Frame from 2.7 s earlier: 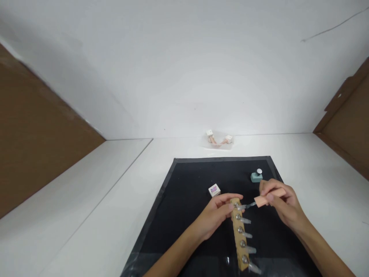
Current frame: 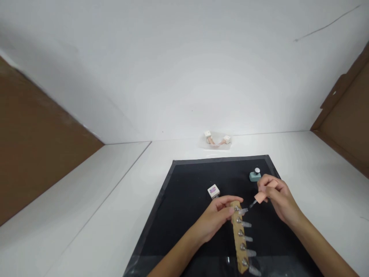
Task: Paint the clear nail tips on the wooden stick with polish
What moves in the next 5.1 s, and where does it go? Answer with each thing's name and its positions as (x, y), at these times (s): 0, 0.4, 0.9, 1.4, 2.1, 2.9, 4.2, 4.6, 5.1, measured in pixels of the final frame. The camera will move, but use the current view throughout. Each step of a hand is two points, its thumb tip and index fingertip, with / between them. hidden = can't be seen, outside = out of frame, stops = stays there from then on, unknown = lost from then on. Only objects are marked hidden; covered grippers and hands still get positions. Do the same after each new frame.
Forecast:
wooden stick with clear nail tips: (240, 235) (242, 233) (236, 224) (235, 223) (235, 224) (237, 225) stops
polish brush with peach handle: (264, 194) (259, 192) (256, 189) (256, 189) (257, 190) stops
left hand: (237, 209)/(242, 201) (236, 202)/(239, 198) (228, 191)/(233, 190) (229, 189)/(233, 190) (230, 190)/(235, 191) (230, 192)/(235, 191) (229, 193)/(233, 193) stops
right hand: (259, 188)/(262, 195) (259, 190)/(255, 190) (259, 192)/(251, 191) (256, 184)/(250, 187) (255, 181)/(250, 188) (251, 183)/(248, 191) (251, 187)/(248, 189) stops

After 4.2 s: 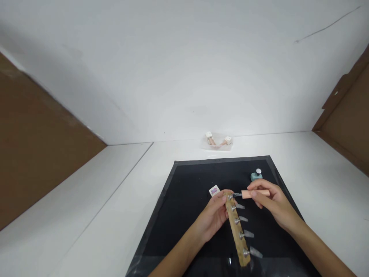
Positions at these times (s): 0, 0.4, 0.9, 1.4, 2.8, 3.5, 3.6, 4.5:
wooden stick with clear nail tips: (237, 228) (237, 228) (237, 228) (236, 229) (227, 235) (240, 234) (238, 236) (243, 233)
polish brush with peach handle: (254, 194) (253, 194) (254, 195) (253, 195) (255, 192) (255, 192) (255, 192) (267, 184)
left hand: (228, 196)/(232, 195) (229, 196)/(232, 195) (229, 197)/(232, 196) (228, 198)/(233, 195) (225, 199)/(230, 197) (229, 203)/(230, 201) stops
right hand: (250, 190)/(247, 192) (250, 191)/(248, 193) (249, 190)/(248, 192) (249, 190)/(248, 194) (253, 189)/(250, 190) (254, 190)/(249, 190) (253, 190)/(249, 190) (268, 180)/(257, 180)

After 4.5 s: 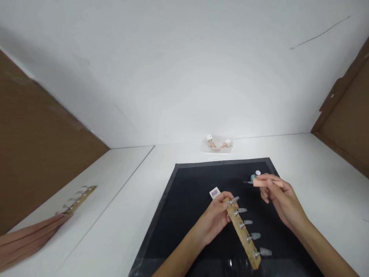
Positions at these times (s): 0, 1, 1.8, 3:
wooden stick with clear nail tips: (243, 231) outside (216, 269) (225, 260)
polish brush with peach handle: (265, 183) (302, 206) (239, 231) (230, 232)
left hand: (230, 203)/(232, 199) (215, 250)/(217, 230) (198, 244)/(200, 225) (204, 242)/(202, 225)
right hand: (266, 179)/(256, 180) (304, 206)/(292, 197) (245, 231)/(242, 236) (268, 267)/(260, 259)

